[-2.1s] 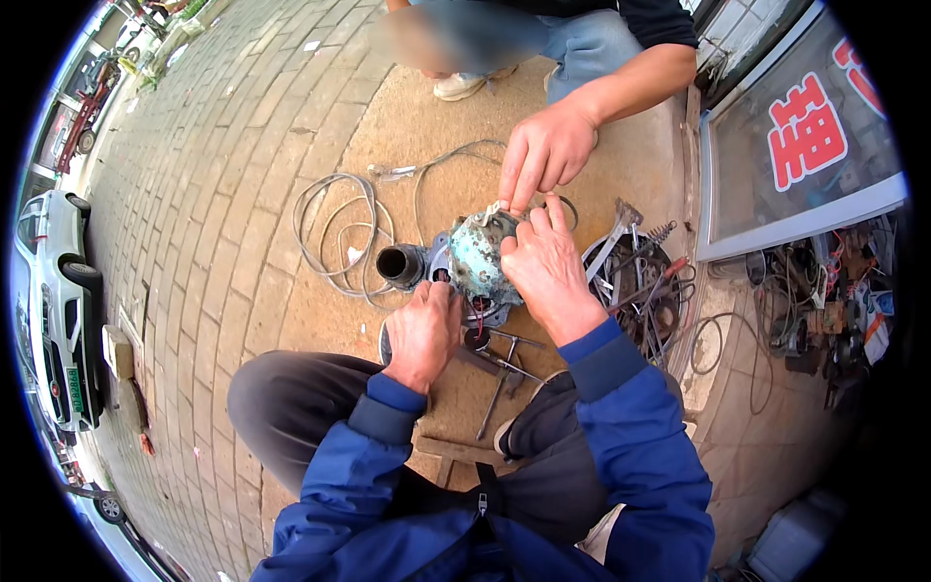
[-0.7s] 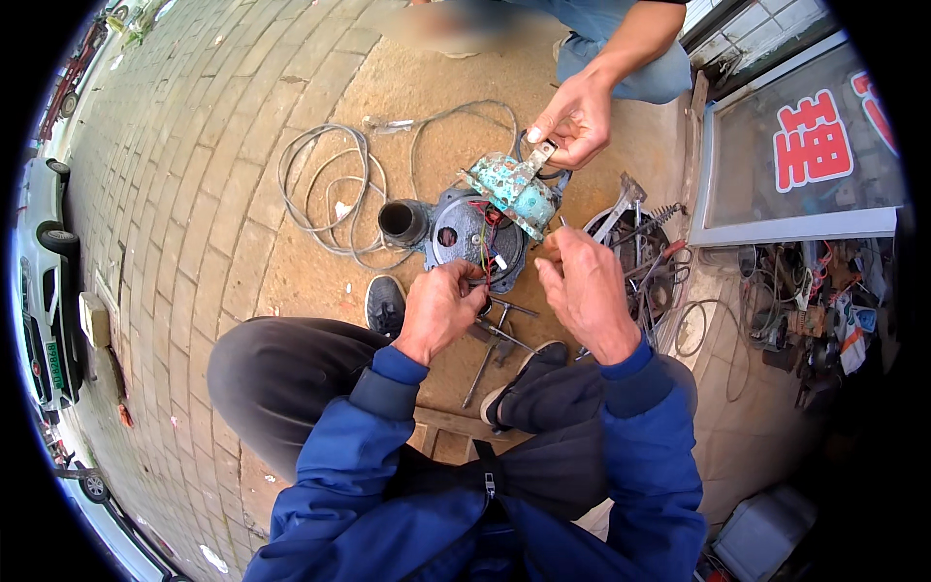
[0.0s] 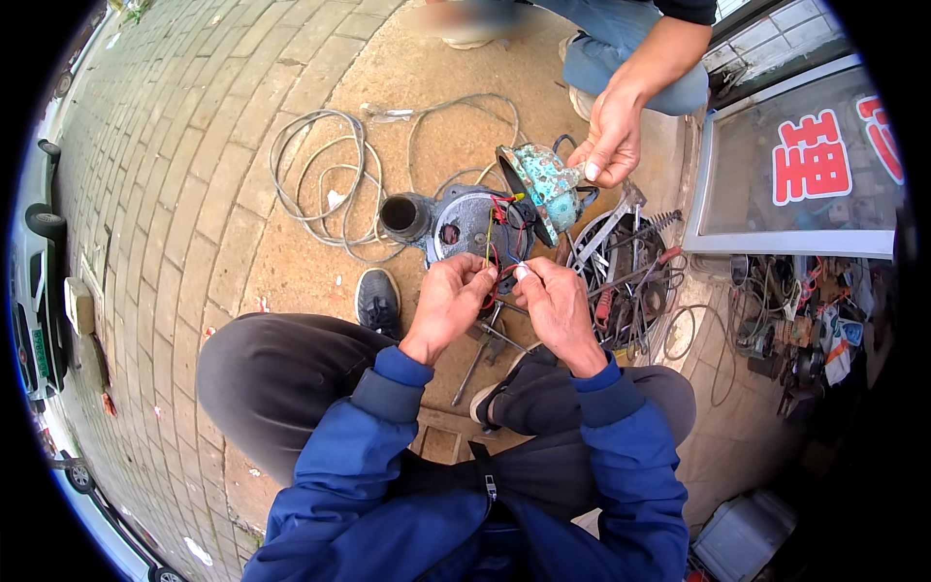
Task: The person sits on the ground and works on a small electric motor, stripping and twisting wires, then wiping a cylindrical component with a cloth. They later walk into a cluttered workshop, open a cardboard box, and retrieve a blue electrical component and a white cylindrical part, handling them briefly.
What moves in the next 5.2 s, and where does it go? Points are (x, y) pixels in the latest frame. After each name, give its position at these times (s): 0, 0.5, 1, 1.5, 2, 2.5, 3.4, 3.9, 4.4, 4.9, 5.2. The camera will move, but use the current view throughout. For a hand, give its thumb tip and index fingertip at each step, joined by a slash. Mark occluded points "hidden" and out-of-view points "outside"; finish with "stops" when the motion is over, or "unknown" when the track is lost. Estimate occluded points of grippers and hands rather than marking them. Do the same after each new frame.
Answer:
black cylindrical capacitor with red wires: hidden hidden hidden (484, 307) (482, 305) (484, 304) (483, 303) (486, 305) (501, 305) (507, 286) (515, 306)
left hand: (490, 270)/(490, 276) (489, 275)/(475, 259) (514, 277)/(531, 246) (509, 274)/(510, 260) (510, 268)/(510, 261) (512, 267)/(511, 261) (516, 267)/(514, 258) (517, 267)/(514, 257) (517, 263)/(512, 256) stops
right hand: (524, 271)/(525, 282) (529, 273)/(524, 272) (529, 273)/(521, 274) (529, 275)/(523, 272) (536, 259)/(519, 287) (531, 260)/(523, 274) (542, 277)/(533, 274) (498, 274)/(495, 274) (511, 271)/(507, 286) (537, 267)/(540, 285) (545, 261)/(557, 281)

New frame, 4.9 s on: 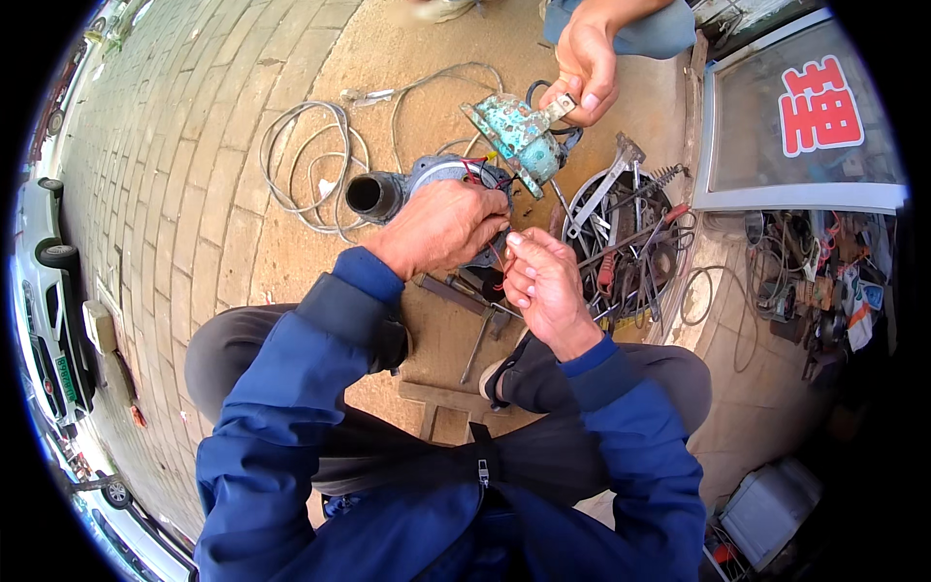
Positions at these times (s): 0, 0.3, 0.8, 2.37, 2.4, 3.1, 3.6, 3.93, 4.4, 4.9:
black cylindrical capacitor with red wires: (486, 258) (496, 278) (488, 272) (512, 235) stops
left hand: (500, 226)/(493, 222) (500, 228)/(495, 222) (482, 209)/(485, 188) (477, 303)/(481, 293) (481, 305)/(486, 296) (464, 316)/(466, 303) (487, 311)/(489, 304) (494, 318)/(496, 308) (528, 335)/(528, 325) (534, 345)/(533, 334)
right hand: (515, 235)/(521, 254) (526, 227)/(540, 248) (510, 233)/(505, 255) (503, 299)/(491, 289) (498, 301)/(485, 290) (503, 291)/(500, 286) (508, 292)/(515, 300) (652, 255)/(660, 264) (636, 280)/(647, 282) (679, 282)/(673, 291)

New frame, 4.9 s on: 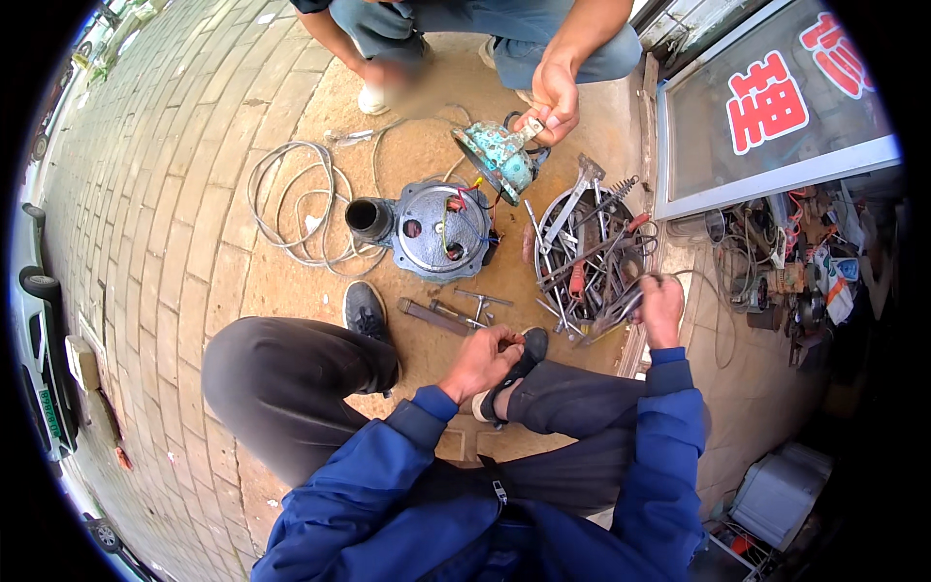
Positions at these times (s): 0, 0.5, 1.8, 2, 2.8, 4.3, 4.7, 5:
metal shears: (614, 314) (515, 333) (605, 382) (610, 362) (570, 327) (502, 290) (504, 349) (480, 341)
left hand: (519, 350)/(517, 342) (528, 336)/(553, 328) (532, 351)/(547, 371) (538, 363)/(546, 355) (535, 366)/(533, 342) (462, 310)/(465, 295) (459, 313)/(460, 297) (428, 314)/(425, 289)
right hand: (645, 278)/(641, 287) (552, 382)/(552, 354) (565, 368)/(574, 345) (567, 356)/(576, 332) (549, 340)/(547, 316) (500, 284)/(481, 295) (494, 341)/(489, 355) (471, 349)/(476, 365)

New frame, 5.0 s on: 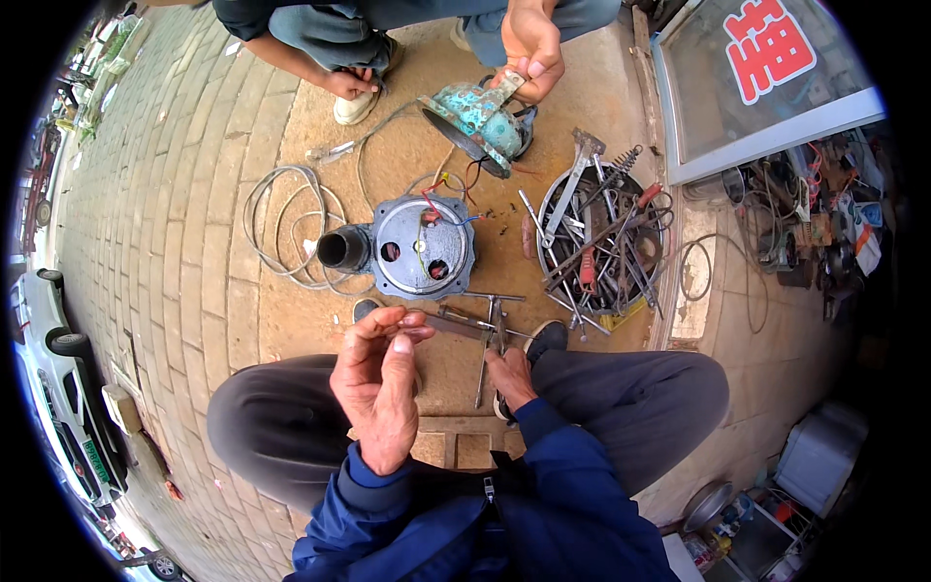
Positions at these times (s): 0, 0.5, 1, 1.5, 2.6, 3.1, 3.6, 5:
black cylindrical capacitor with red wires: hidden hidden hidden hidden (519, 346) (511, 309) (511, 310) (537, 318)
left hand: (404, 338)/(398, 311) (154, 361)/(143, 310) (192, 336)/(192, 322) (195, 317)/(189, 291) (450, 411)/(477, 357) (447, 360)/(511, 357) (485, 385)/(481, 334) (522, 407)/(485, 398)
right hand: (488, 353)/(497, 368) (499, 323)/(513, 320) (508, 147)/(510, 146) (487, 136)/(492, 142) (612, 298)/(600, 349) (590, 251)/(578, 277) (594, 255)/(556, 272) (606, 293)/(583, 273)

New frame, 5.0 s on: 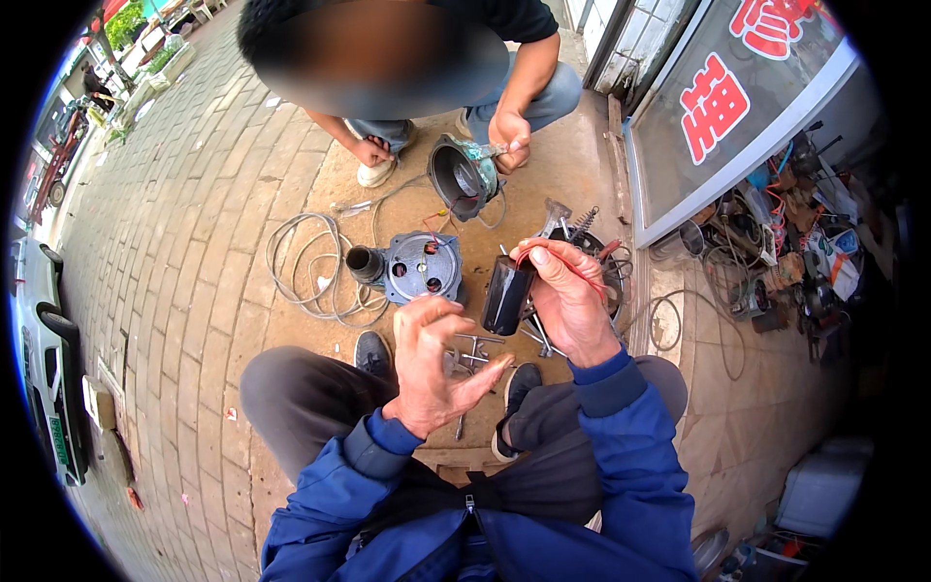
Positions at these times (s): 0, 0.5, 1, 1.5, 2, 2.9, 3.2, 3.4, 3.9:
black cylindrical capacitor with red wires: (506, 295) (520, 304) (496, 287) (474, 280) (457, 285) (488, 317) (518, 331) (567, 276) (555, 280)
left hand: (496, 353)/(469, 315) (500, 344)/(494, 311) (487, 328)/(453, 300) (464, 314)/(455, 296) (423, 317)/(472, 296) (449, 337)/(481, 336) (486, 354)/(505, 344) (484, 399)/(487, 363) (436, 405)/(448, 375)
right hand: (542, 253)/(528, 243) (548, 257)/(535, 251) (551, 244)/(487, 257) (540, 252)/(466, 261) (480, 349)/(456, 279) (531, 287)/(525, 273) (547, 283)/(538, 280) (579, 279)/(573, 274) (553, 304)/(552, 290)

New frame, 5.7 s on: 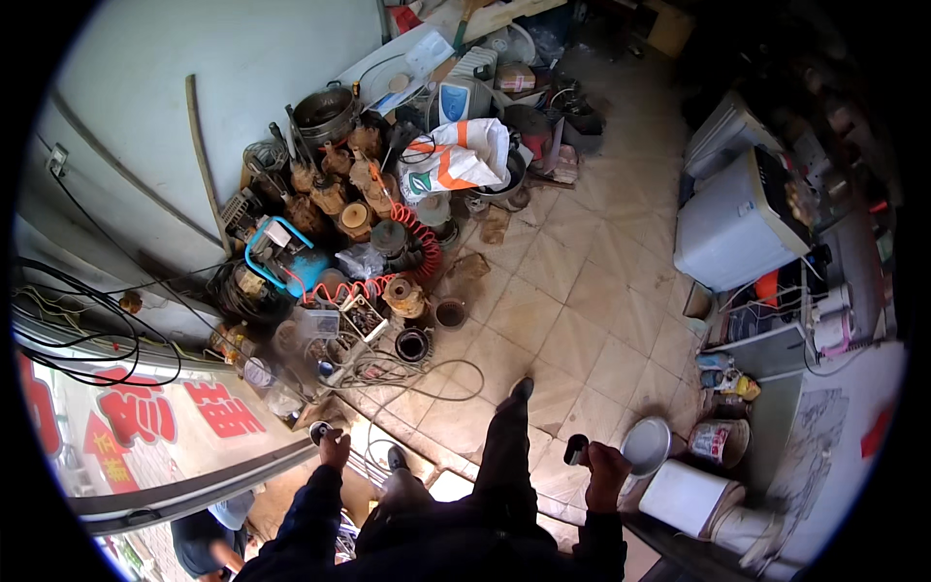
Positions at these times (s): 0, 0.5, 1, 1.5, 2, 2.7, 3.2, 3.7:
black cylindrical capacitor with red wires: (576, 450) (679, 239) (695, 206) (671, 182) (646, 130) (691, 77) (714, 67) hidden
left hand: (351, 438)/(346, 435) (463, 438)/(458, 434) (545, 229)/(537, 231) (460, 168)/(438, 165) (549, 260)/(529, 259) (644, 187)/(637, 197) (610, 83)/(604, 86) (631, 63)/(625, 67)
right hand: (597, 455)/(593, 453) (691, 243)/(686, 245) (704, 206)/(701, 210) (679, 178)/(680, 183) (655, 130)/(653, 132) (697, 76)/(696, 79) (719, 66)/(718, 69) (709, 46)/(708, 47)

